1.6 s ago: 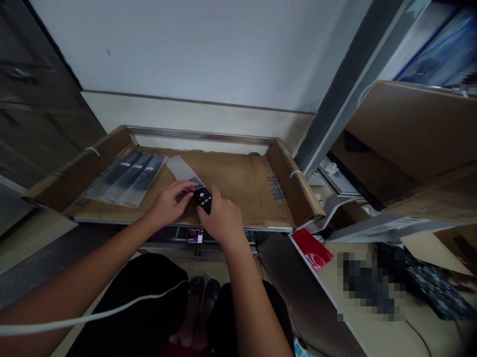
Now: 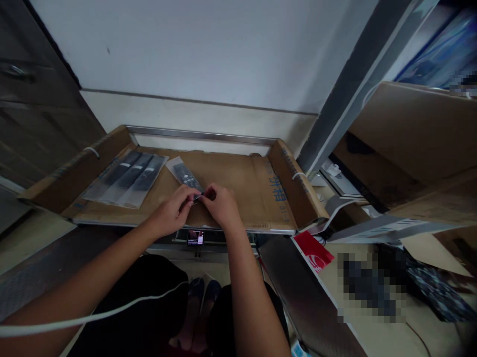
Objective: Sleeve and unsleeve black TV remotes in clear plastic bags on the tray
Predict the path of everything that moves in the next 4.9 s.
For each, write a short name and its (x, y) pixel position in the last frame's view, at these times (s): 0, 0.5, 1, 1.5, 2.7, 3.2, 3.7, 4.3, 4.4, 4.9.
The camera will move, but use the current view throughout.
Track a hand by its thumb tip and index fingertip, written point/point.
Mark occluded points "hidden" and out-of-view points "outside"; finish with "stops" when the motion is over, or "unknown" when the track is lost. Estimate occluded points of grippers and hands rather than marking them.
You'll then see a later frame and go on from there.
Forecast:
black TV remote: (187, 180) (182, 180) (199, 190) (166, 166) (157, 178) (157, 178) (157, 178) (157, 178) (157, 178) (168, 170)
clear plastic bag: (183, 176) (180, 177) (201, 192) (161, 183) (155, 184) (155, 184) (155, 184) (155, 184) (155, 184) (167, 176)
left hand: (191, 202)/(200, 195) (191, 201)/(192, 194) (195, 177)/(204, 178) (182, 167)/(176, 164) unknown
right hand: (202, 197)/(205, 196) (201, 193)/(200, 196) (210, 198)/(214, 201) (227, 197)/(233, 200) (230, 197)/(232, 202) (230, 197)/(233, 202) (231, 197)/(233, 202) (232, 194)/(234, 203) stops

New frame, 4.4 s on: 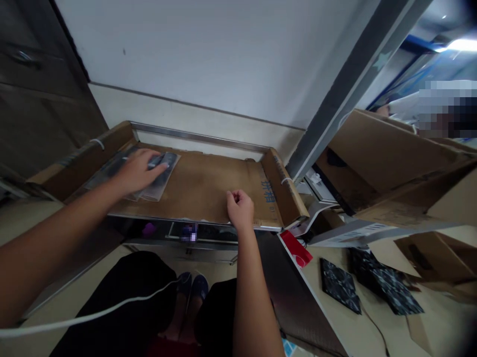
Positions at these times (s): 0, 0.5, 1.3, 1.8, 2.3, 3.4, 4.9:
black TV remote: (162, 173) (170, 167) (208, 276) (201, 298) (183, 310) (176, 300) (227, 218)
clear plastic bag: (159, 179) (169, 172) (210, 269) (202, 302) (186, 318) (169, 293) (141, 216)
left hand: (167, 165)/(164, 158) (173, 179)/(170, 164) (209, 304)/(211, 277) (196, 251)/(204, 265) (177, 250)/(185, 265) (171, 266)/(178, 269) (104, 162)/(108, 172)
right hand: (229, 192)/(229, 201) (228, 192)/(229, 201) (202, 289)/(200, 275) (198, 297)/(196, 282) (172, 313)/(176, 294) (164, 336)/(167, 316) (224, 240)/(231, 224)

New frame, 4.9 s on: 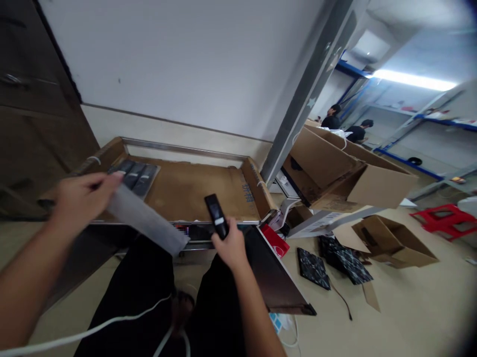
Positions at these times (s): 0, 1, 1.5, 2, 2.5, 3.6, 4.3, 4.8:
black TV remote: (217, 216) (244, 186) stops
black TV remote: (145, 178) (145, 178) (145, 178) (145, 178) (146, 179) (163, 274) (158, 301) (158, 283)
clear plastic bag: (147, 220) (183, 216) (185, 199) (217, 187) stops
clear plastic bag: (144, 182) (144, 182) (144, 182) (144, 182) (145, 183) (165, 271) (160, 304) (152, 272)
left hand: (118, 178)/(117, 186) (174, 184)/(170, 194) (163, 178)/(163, 185) (166, 180)/(166, 186) (168, 187)/(164, 176) (162, 284)/(165, 262) (155, 249)/(160, 261) (157, 243)/(156, 243)
right hand: (216, 234)/(220, 221) (227, 187)/(226, 189) (204, 200)/(206, 206) (224, 192)/(226, 189) (228, 192)/(230, 190) (161, 262)/(162, 258) (151, 297)/(147, 285) (146, 308)/(152, 293)

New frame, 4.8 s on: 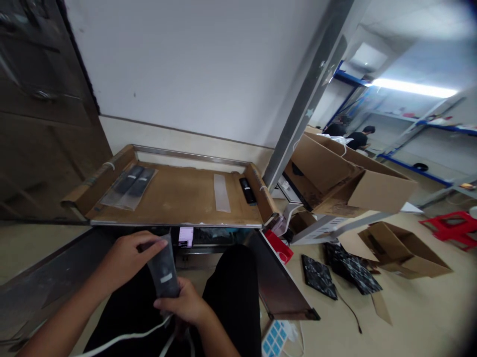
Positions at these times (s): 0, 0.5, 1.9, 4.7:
black TV remote: (167, 281) (173, 289) (238, 186) (239, 191)
black TV remote: (139, 184) (139, 184) (139, 184) (147, 211)
clear plastic bag: (163, 268) (168, 261) (184, 219) (196, 193)
clear plastic bag: (136, 189) (136, 189) (136, 189) (143, 225)
left hand: (166, 242)/(164, 243) (172, 227)/(162, 238) (179, 186)/(177, 192) (158, 217)/(150, 221)
right hand: (155, 305)/(159, 293) (157, 311)/(164, 294) (238, 189)/(239, 188) (209, 206)/(206, 212)

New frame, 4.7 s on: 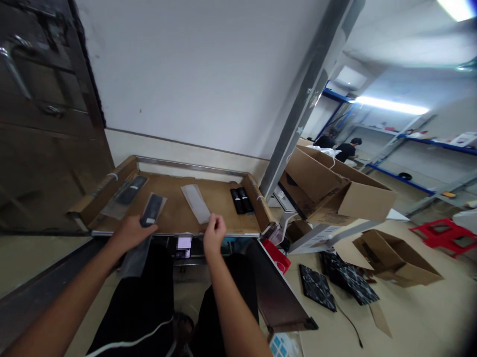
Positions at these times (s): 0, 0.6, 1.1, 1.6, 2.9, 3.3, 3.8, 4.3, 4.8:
black TV remote: (149, 220) (167, 287) (168, 281) (222, 217) (229, 200) stops
black TV remote: (131, 191) (131, 191) (131, 191) (131, 191) (131, 191) (131, 191) (131, 191) (142, 205) (166, 279)
clear plastic bag: (144, 235) (167, 290) (168, 266) (165, 203) (159, 221) (193, 199) stops
clear plastic bag: (125, 197) (125, 197) (125, 197) (125, 197) (125, 197) (125, 197) (125, 197) (138, 214) (166, 287)
left hand: (159, 227)/(151, 230) (156, 243)/(155, 265) (169, 228)/(163, 245) (144, 181)/(147, 192) (148, 188)/(150, 187) (150, 187)/(151, 188) (160, 192)/(160, 193) (155, 203)/(145, 199) (153, 247)/(155, 264)
right hand: (210, 215)/(206, 221) (159, 291)/(158, 281) (156, 314)/(160, 288) (216, 230)/(220, 229) (167, 234)/(165, 234) (202, 202)/(198, 208) (223, 204)/(220, 212) (228, 204)/(226, 214) (152, 299)/(153, 286)

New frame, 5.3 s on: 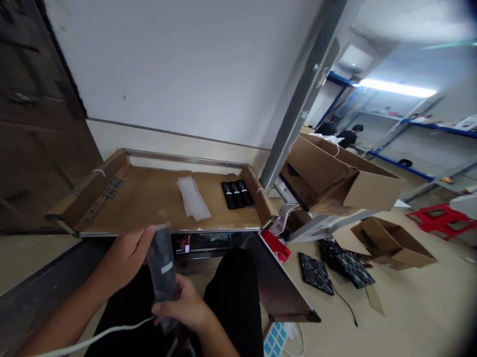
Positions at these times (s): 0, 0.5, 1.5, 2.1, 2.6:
black TV remote: (166, 277) (177, 285) (219, 191) stops
clear plastic bag: (164, 272) (156, 225) (155, 217) (151, 215) (150, 221)
left hand: (156, 230)/(155, 247) (134, 178)/(138, 196) (139, 192)/(140, 196) stops
right hand: (150, 316)/(157, 283) (155, 305)/(169, 279) (217, 197)/(220, 191) (179, 225)/(178, 220) (160, 245)/(163, 252)

